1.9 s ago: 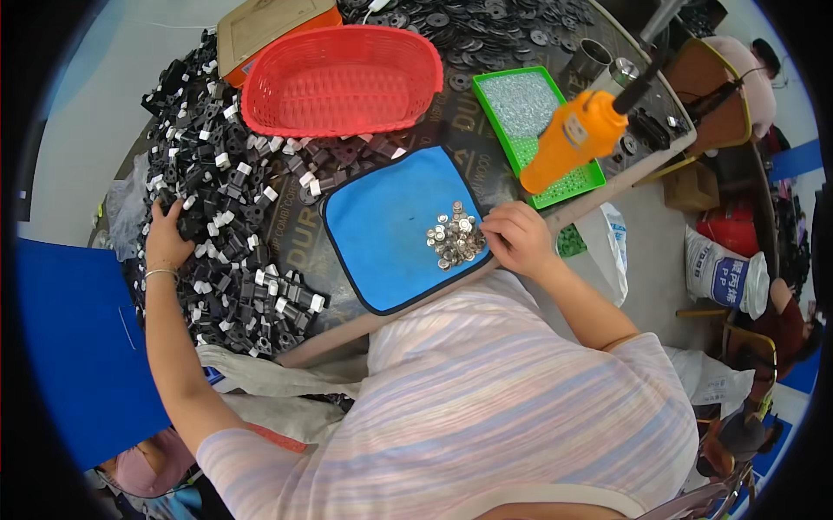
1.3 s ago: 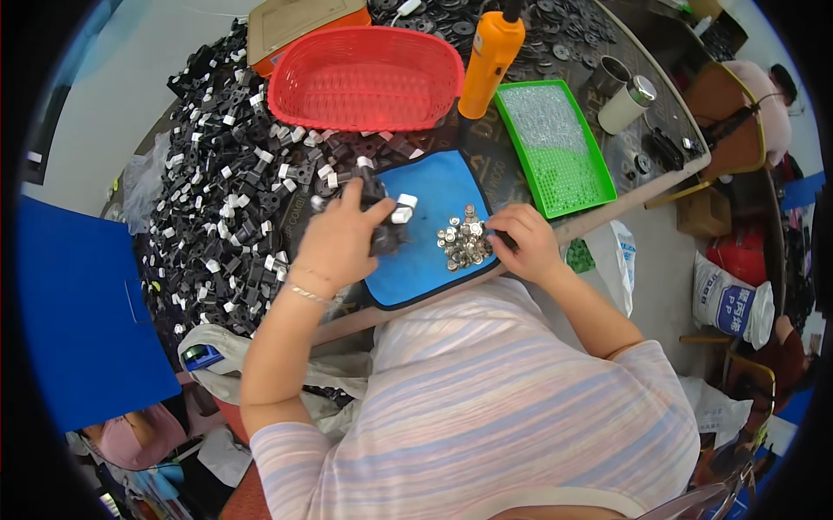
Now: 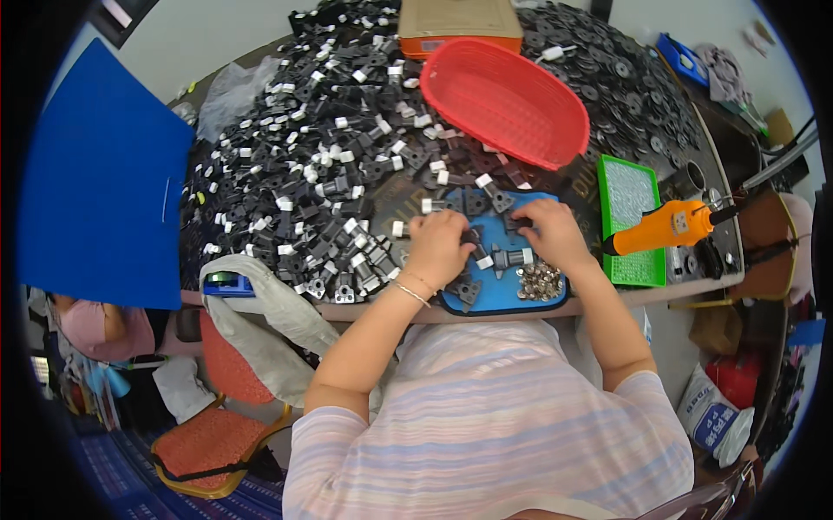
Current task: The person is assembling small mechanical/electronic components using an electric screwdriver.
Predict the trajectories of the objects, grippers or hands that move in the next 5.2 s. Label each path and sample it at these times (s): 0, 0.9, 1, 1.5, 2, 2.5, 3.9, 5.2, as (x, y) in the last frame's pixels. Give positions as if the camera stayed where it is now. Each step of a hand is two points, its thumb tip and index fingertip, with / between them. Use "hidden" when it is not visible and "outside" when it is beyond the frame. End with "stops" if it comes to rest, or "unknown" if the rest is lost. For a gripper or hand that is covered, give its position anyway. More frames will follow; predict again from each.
black triangular bracket with white cap: (476, 251) (452, 270) (452, 270) (463, 272) (461, 264) stops
black triangular bracket with white cap: (510, 257) (475, 244) (476, 247) (473, 234) (481, 236) stops
black triangular bracket with white cap: (518, 224) (517, 233) (517, 233) (517, 233) (517, 233) (517, 233) (514, 257) (510, 256)
black triangular bracket with white cap: (448, 244) (433, 254) (433, 255) (432, 255) (431, 254) (430, 254) (426, 260) (426, 260)
left hand: (469, 249)/(466, 228) (434, 277)/(439, 255) (432, 281)/(440, 260) (446, 280)/(450, 267) (449, 261)/(442, 256) (427, 256)/(429, 239) (406, 228)/(409, 218) (439, 194)/(443, 190)
right hand: (524, 233)/(518, 218) (513, 264)/(499, 250) (506, 271)/(492, 254) (488, 261)/(470, 248) (469, 320)/(456, 296) (489, 273)/(497, 263) (500, 277)/(507, 249) (504, 196)/(495, 183)

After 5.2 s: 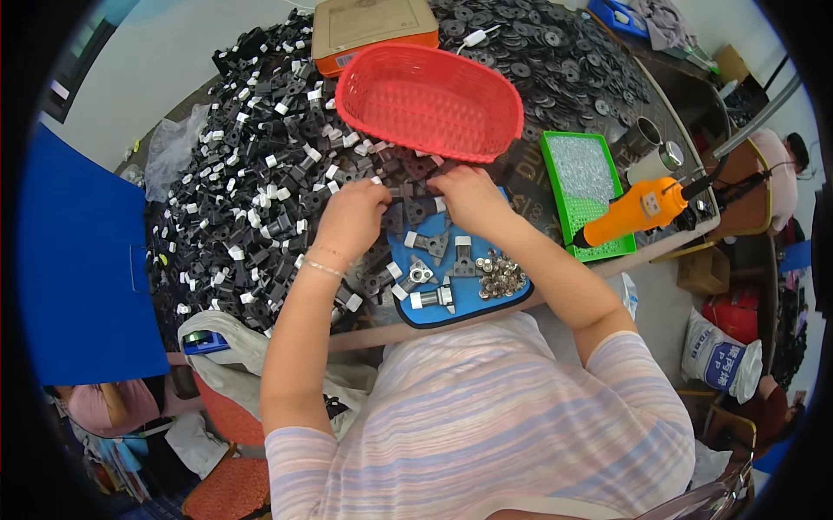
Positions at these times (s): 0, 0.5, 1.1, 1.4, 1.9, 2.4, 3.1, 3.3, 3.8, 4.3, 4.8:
black triangular bracket with white cap: (392, 216) (386, 225) (386, 225) (386, 225) (386, 225) (386, 225) (385, 220) (384, 218) (379, 229) stops
left hand: (380, 211)/(383, 206) (409, 200)/(432, 198) (386, 194)/(397, 182) (377, 207)/(392, 202) (365, 231)/(384, 210) (363, 215)/(369, 185) (428, 205)/(432, 181) (377, 236)/(374, 223) (392, 310)/(386, 292) (407, 304)/(403, 284) (417, 304)/(416, 290)
right hand: (448, 197)/(436, 185) (457, 210)/(445, 194) (462, 209)/(454, 195) (470, 199)/(467, 191) (483, 200)/(458, 190) (480, 195)/(477, 178) (486, 224)/(476, 208) (486, 225)/(476, 213) (438, 279)/(423, 272) (521, 264)/(512, 254) (508, 260)/(505, 250)

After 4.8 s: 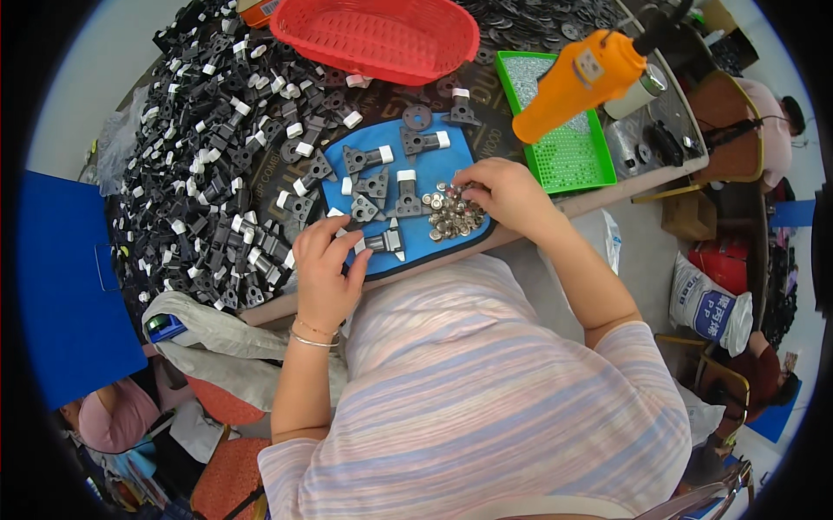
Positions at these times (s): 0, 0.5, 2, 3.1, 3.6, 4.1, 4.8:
small silver metal insert: (457, 188) (421, 204) (361, 185) (372, 186) stops
right hand: (465, 196)/(461, 185) (428, 207)/(429, 198) (374, 189)/(367, 176) (421, 206)/(409, 196) (422, 204)/(411, 194) (431, 217)/(424, 212) (445, 196)/(439, 183)

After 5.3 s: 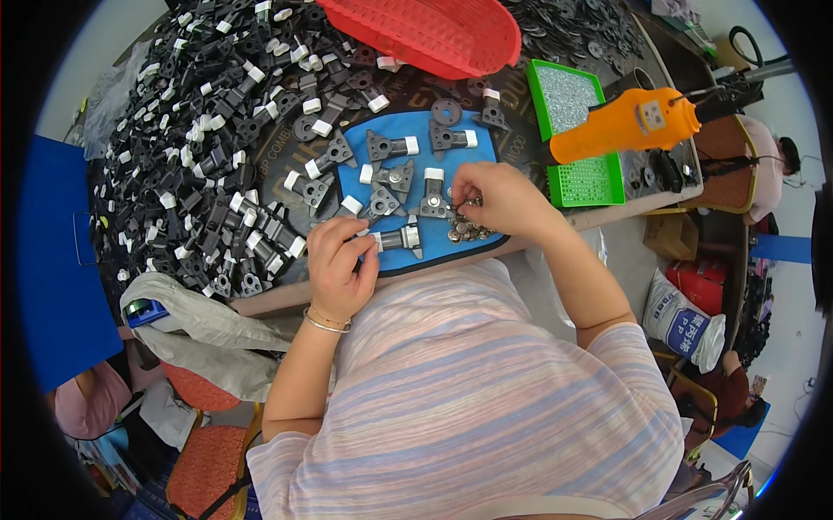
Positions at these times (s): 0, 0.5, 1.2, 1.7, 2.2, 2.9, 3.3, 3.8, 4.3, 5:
small silver metal insert: (456, 207) (455, 199) (449, 132) (445, 136) stops
right hand: (467, 208)/(462, 193) (463, 202)/(461, 191) (454, 130)/(459, 119) (451, 138)/(454, 123) (452, 142)/(454, 123) (384, 193)/(378, 186) (386, 200)/(377, 187) (386, 201)/(378, 191) (463, 236)/(457, 225) (459, 240)/(457, 225)

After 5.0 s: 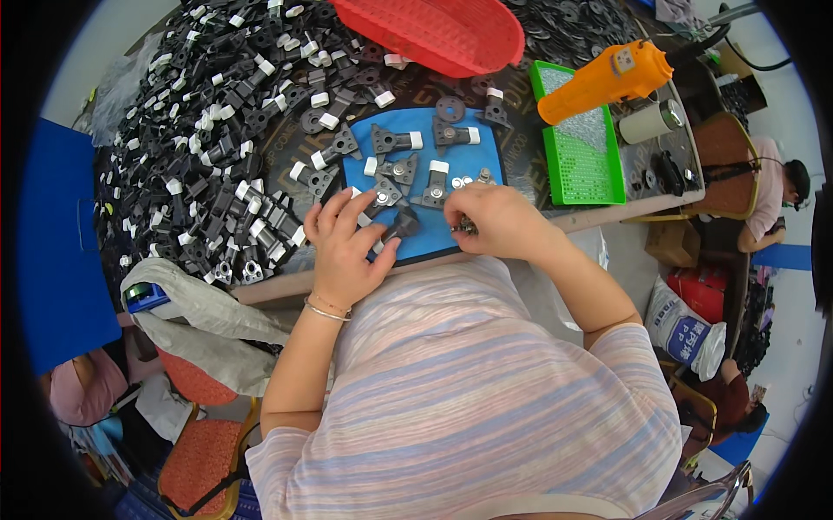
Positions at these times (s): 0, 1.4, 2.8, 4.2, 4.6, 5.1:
small silver metal insert: (458, 226) (406, 232) stops
small silver metal insert: hidden hidden (450, 218) (339, 216) stops
left hand: (391, 245)/(382, 234) (401, 249)/(395, 230) (385, 236)/(374, 223) (352, 234)/(326, 219) (307, 197)/(315, 175) (306, 203)/(314, 171)
right hand: (461, 234)/(458, 220) (418, 233)/(412, 221) (455, 226)/(452, 209) (363, 191)/(354, 177) (472, 206)/(465, 196) (472, 195)/(469, 188)

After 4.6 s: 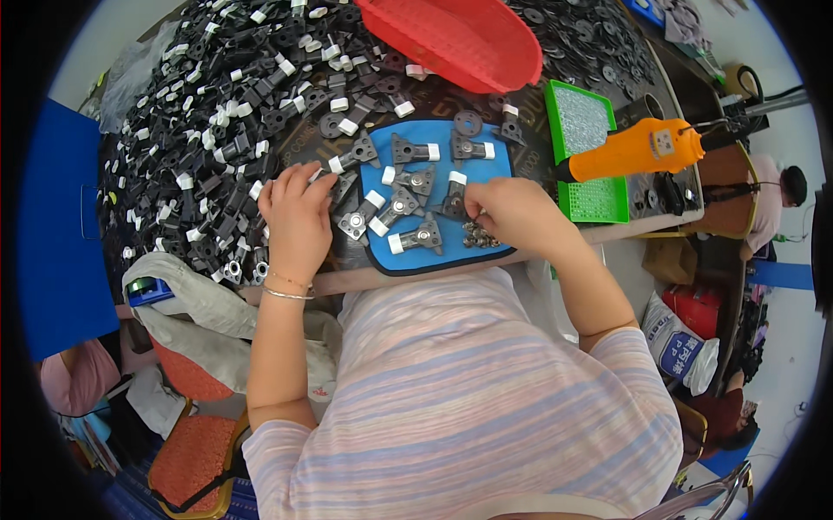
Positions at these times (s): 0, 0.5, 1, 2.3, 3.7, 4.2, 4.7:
small silver metal insert: (474, 216) (473, 208) (353, 189) (344, 187) (349, 184) (349, 184) hidden
left hand: (322, 201)/(331, 180) (319, 206)/(329, 175) (330, 207)/(327, 183) (344, 204)/(335, 185) (345, 204)/(336, 184) (344, 204)/(335, 185) (348, 170)/(351, 154)
right hand: (484, 219)/(478, 209) (484, 208)/(482, 202) (358, 188)/(363, 174) (352, 186)/(347, 167) (378, 151)/(371, 135) (390, 143)/(390, 124) (357, 166)/(363, 145)

